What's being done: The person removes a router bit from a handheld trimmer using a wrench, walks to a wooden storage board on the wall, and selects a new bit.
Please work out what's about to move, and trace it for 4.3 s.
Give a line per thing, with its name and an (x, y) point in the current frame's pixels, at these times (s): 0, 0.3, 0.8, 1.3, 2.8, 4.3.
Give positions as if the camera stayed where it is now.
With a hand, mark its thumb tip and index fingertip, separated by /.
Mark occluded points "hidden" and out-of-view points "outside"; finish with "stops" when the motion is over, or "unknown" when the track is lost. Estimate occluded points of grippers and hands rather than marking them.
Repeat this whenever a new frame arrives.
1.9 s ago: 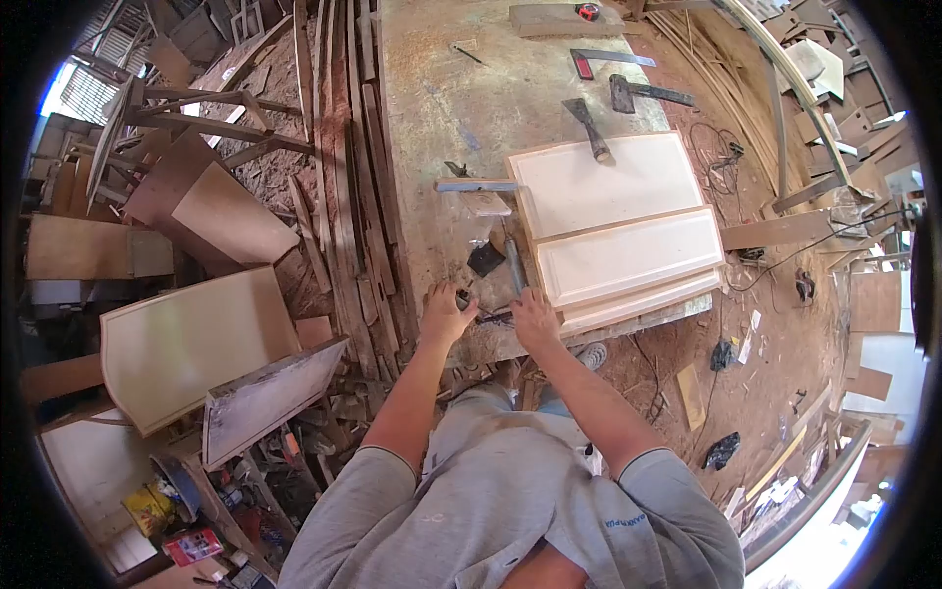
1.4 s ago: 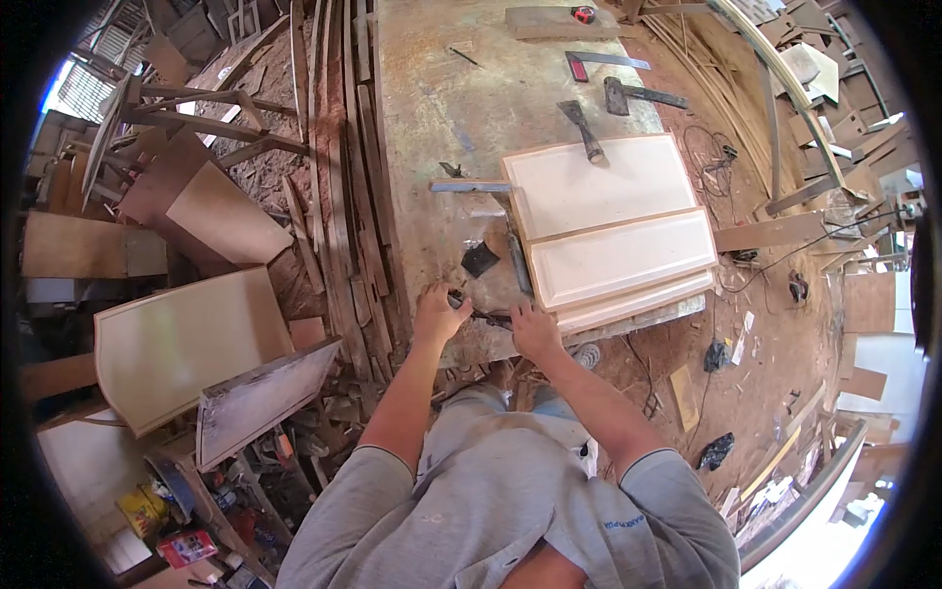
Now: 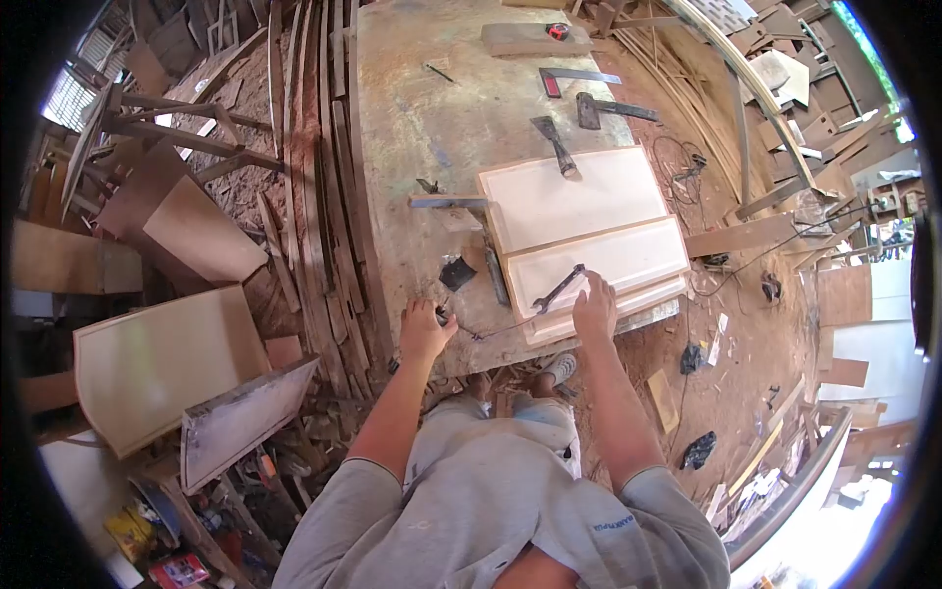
dark metal wrench: (559, 289) (555, 295) (554, 317) (573, 302) (464, 315) hidden
right hand: (579, 292)/(584, 276) (577, 289)/(571, 282) (567, 316)/(570, 313) (583, 319)/(587, 319) (467, 335)/(476, 329) (459, 307)/(467, 304)

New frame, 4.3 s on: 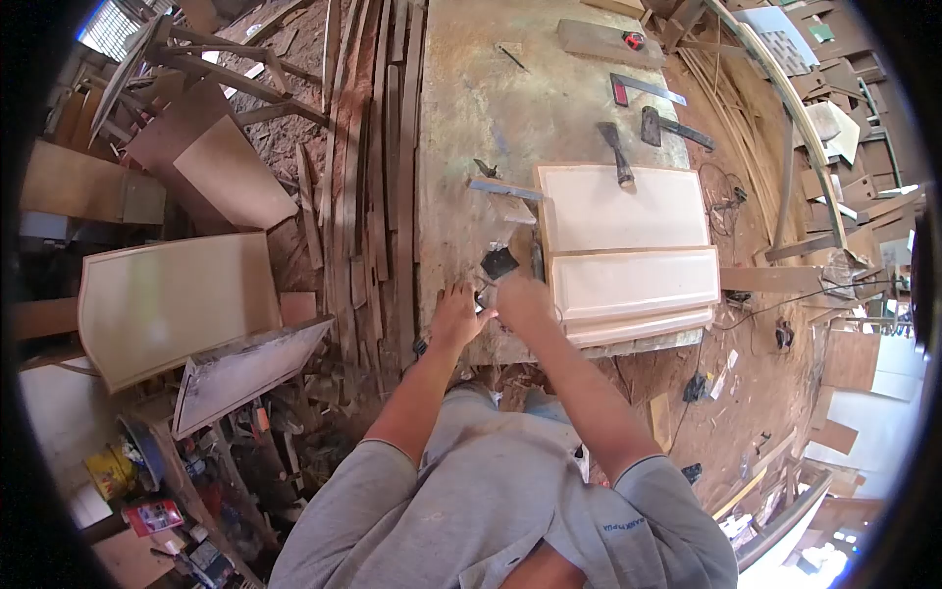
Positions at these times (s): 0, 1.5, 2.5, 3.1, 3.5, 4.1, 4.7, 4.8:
right hand: (500, 299)/(508, 296) (495, 302)/(500, 274) unknown

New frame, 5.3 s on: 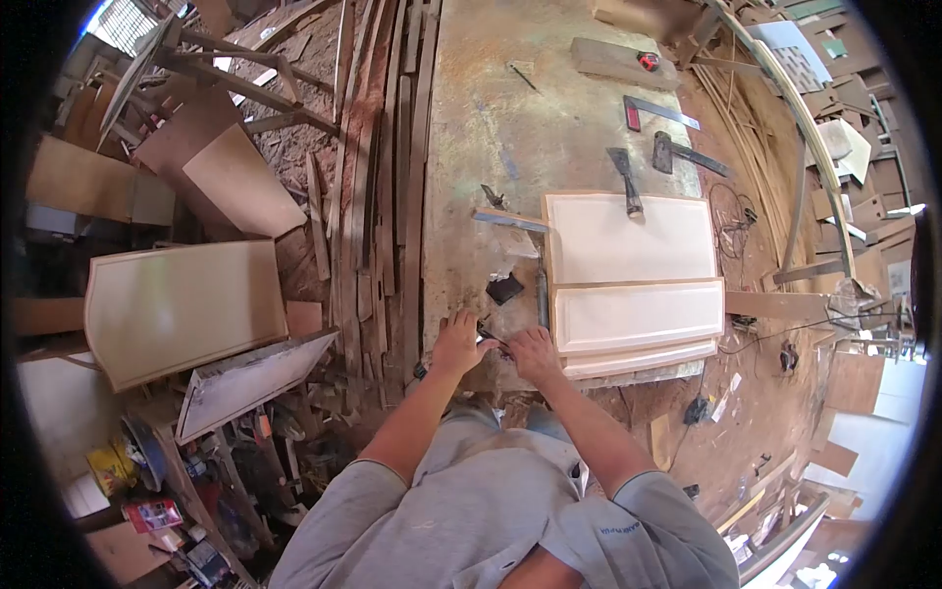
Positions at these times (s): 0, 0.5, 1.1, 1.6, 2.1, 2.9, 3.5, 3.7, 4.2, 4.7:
dark metal wrench: (493, 339) (498, 334) (493, 333) (494, 335) (494, 332) (480, 322) (481, 319) (485, 320) (503, 311) (500, 310)
left hand: (497, 343)/(474, 316) (500, 346)/(474, 314) (498, 345)/(475, 313) (498, 347)/(474, 314) (497, 347)/(472, 315) (488, 347)/(460, 326) (490, 345)/(460, 325) (492, 347)/(461, 325) (498, 347)/(459, 322) (510, 339)/(525, 330)
right hand: (513, 352)/(512, 340) (506, 351)/(516, 347) (507, 352)/(513, 353) (509, 356)/(513, 359) (507, 354)/(512, 355) (490, 342)/(496, 335) (491, 336)/(498, 330) (500, 326)/(502, 312) (510, 309)/(509, 305) (530, 345)/(529, 352)

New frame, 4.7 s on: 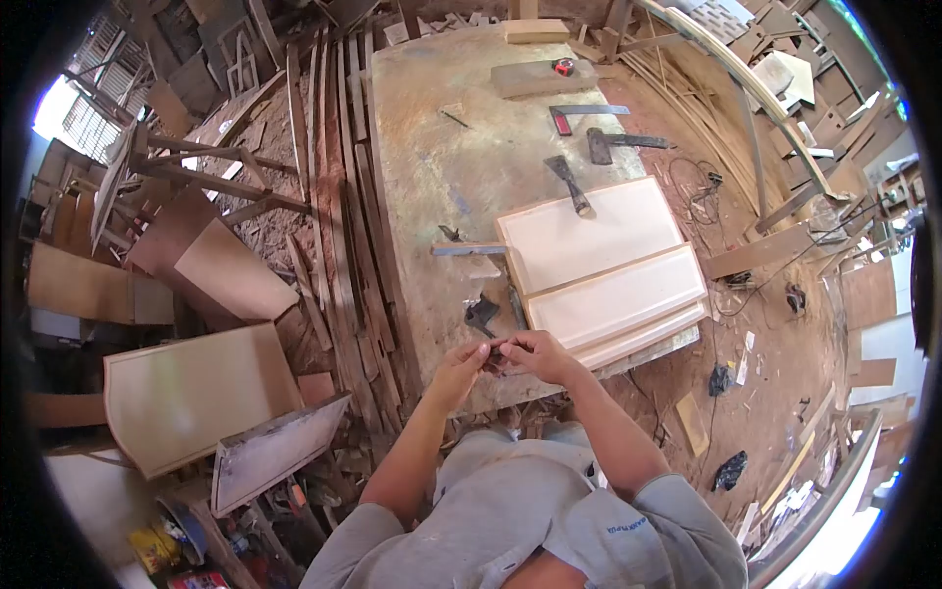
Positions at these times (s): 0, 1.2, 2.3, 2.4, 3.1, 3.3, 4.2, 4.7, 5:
small router bit: (497, 345) (584, 363) (729, 423) (760, 428) (825, 392) (853, 363) (891, 312) (886, 243) (877, 201)
small metal collet nut: (487, 349) (482, 352) (712, 419) (742, 422) (826, 386) (854, 358) (890, 309) (885, 241) (875, 200)
left hand: (484, 348)/(499, 339) (490, 358)/(485, 349) (723, 425)/(716, 419) (748, 430)/(743, 423) (827, 396)/(823, 394) (855, 366)/(852, 365) (891, 313)/(889, 311) (888, 245)/(885, 245) (878, 203)/(876, 205)
right hand: (503, 349)/(506, 357) (581, 370)/(584, 363) (733, 427)/(727, 418) (763, 434)/(760, 423) (828, 397)/(824, 392) (854, 367)/(853, 364) (892, 314)/(891, 310) (888, 245)/(886, 245) (879, 202)/(877, 202)

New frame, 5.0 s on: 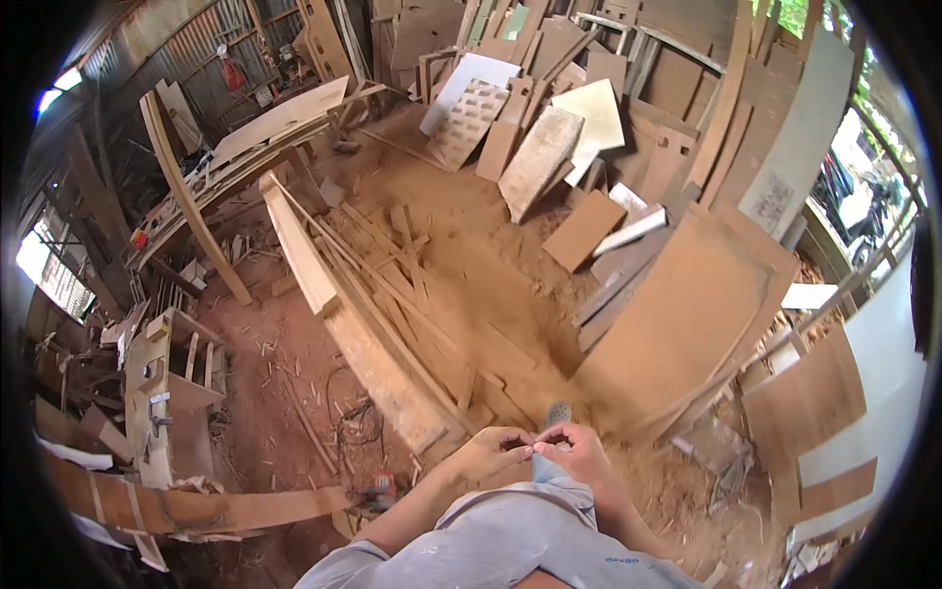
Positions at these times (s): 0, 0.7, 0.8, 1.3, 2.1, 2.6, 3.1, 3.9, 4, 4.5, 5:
small router bit: (534, 442) (493, 172) (479, 151) (447, 83) (406, 51) (387, 47) (367, 43) (331, 50) (325, 50) (304, 58) (274, 77)
small metal collet nut: (523, 442) (487, 177) (473, 155) (443, 83) (404, 52) (386, 47) (366, 44) (330, 50) (325, 52) (304, 60) (273, 78)
left hand: (531, 452)/(532, 451) (495, 173)/(491, 180) (480, 150)/(478, 157) (445, 80)/(446, 84) (404, 51)/(403, 52) (386, 46)/(386, 48) (366, 44)/(366, 45) (331, 50)/(330, 51) (325, 51)/(325, 53) (305, 58)/(305, 60) (274, 77)/(274, 78)
right hand: (539, 447)/(542, 441) (496, 169)/(493, 171) (482, 148)/(479, 150) (449, 80)/(450, 84) (407, 49)/(407, 52) (389, 46)/(388, 48) (368, 42)/(368, 44) (331, 49)/(331, 51) (325, 50)/(325, 51) (304, 57)/(305, 59) (274, 76)/(275, 77)

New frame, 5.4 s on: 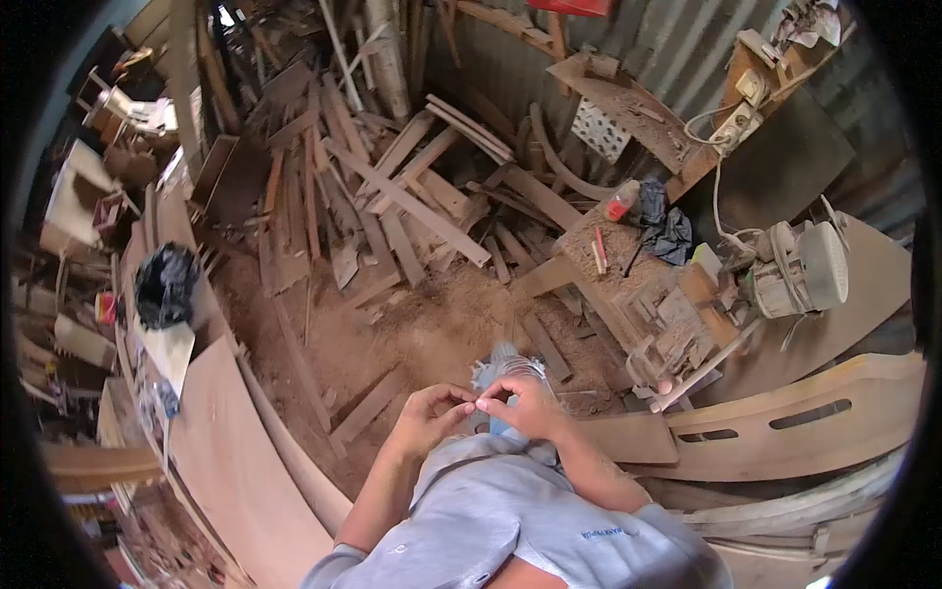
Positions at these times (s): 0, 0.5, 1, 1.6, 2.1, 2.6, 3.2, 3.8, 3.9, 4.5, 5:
small router bit: (477, 401) (505, 210) (526, 202) (540, 197) (536, 199) (529, 196) (591, 139) (596, 134) (595, 132) (595, 133) hidden
small metal collet nut: (468, 402) (497, 212) (521, 196) (537, 190) (533, 194) (527, 195) (525, 211) (527, 210) (528, 212) (532, 215) (534, 217)
left hand: (475, 410)/(472, 404) (504, 215)/(501, 205) (523, 198)/(522, 195) (537, 192)/(534, 189) (534, 196)/(531, 194) (527, 197)/(526, 195) (529, 211)/(529, 210) (530, 211)/(530, 211) (531, 213)/(531, 212) (535, 216)/(535, 217) (537, 218)/(537, 217)
right hand: (481, 407)/(483, 402) (509, 208)/(510, 215) (527, 203)/(528, 205) (537, 199)/(541, 198) (535, 201)/(539, 200) (529, 198)/(532, 197) (586, 142)/(584, 145) (593, 137)/(592, 139) (595, 135)/(592, 136) (595, 132)/(596, 137) (568, 117)/(584, 110)

